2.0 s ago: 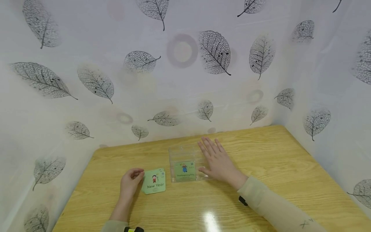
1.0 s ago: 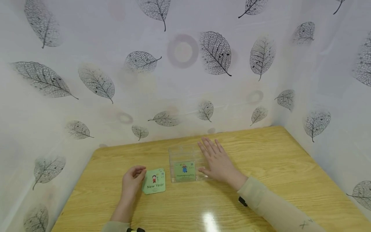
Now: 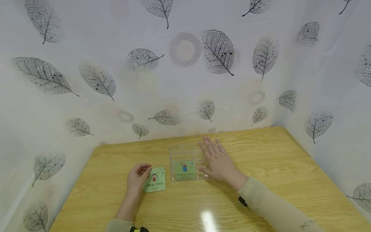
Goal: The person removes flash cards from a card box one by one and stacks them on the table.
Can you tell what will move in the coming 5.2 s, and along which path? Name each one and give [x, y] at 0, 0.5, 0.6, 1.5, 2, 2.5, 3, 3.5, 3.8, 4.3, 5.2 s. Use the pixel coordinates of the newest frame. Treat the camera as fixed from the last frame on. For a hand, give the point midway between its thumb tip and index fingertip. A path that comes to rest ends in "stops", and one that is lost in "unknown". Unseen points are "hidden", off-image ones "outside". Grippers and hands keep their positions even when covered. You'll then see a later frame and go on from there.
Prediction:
left hand: [149, 168] [155, 167] [155, 167] [162, 166] [166, 166] [169, 165] [172, 164] stops

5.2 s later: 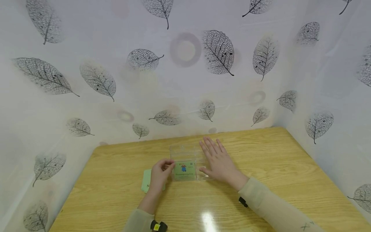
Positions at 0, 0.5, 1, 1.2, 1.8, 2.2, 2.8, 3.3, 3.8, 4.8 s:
green Thanksgiving Day flash card: [184, 170] [183, 170] [182, 169] [182, 169] [182, 169] [181, 168] [179, 167] [176, 168] [174, 169] [167, 171]
left hand: [174, 164] [173, 162] [172, 162] [172, 162] [171, 161] [171, 161] [167, 160] [165, 161] [162, 162] [156, 163]

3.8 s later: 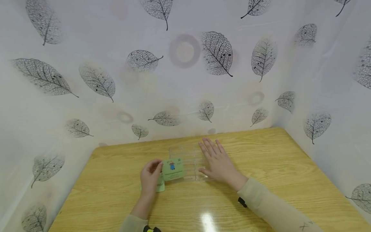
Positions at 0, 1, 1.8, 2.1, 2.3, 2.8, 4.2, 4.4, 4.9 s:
green Thanksgiving Day flash card: [173, 169] [166, 171] [160, 173] [158, 174] [156, 175] [156, 177] stops
left hand: [161, 163] [155, 164] [149, 165] [146, 166] [145, 167] [145, 169] stops

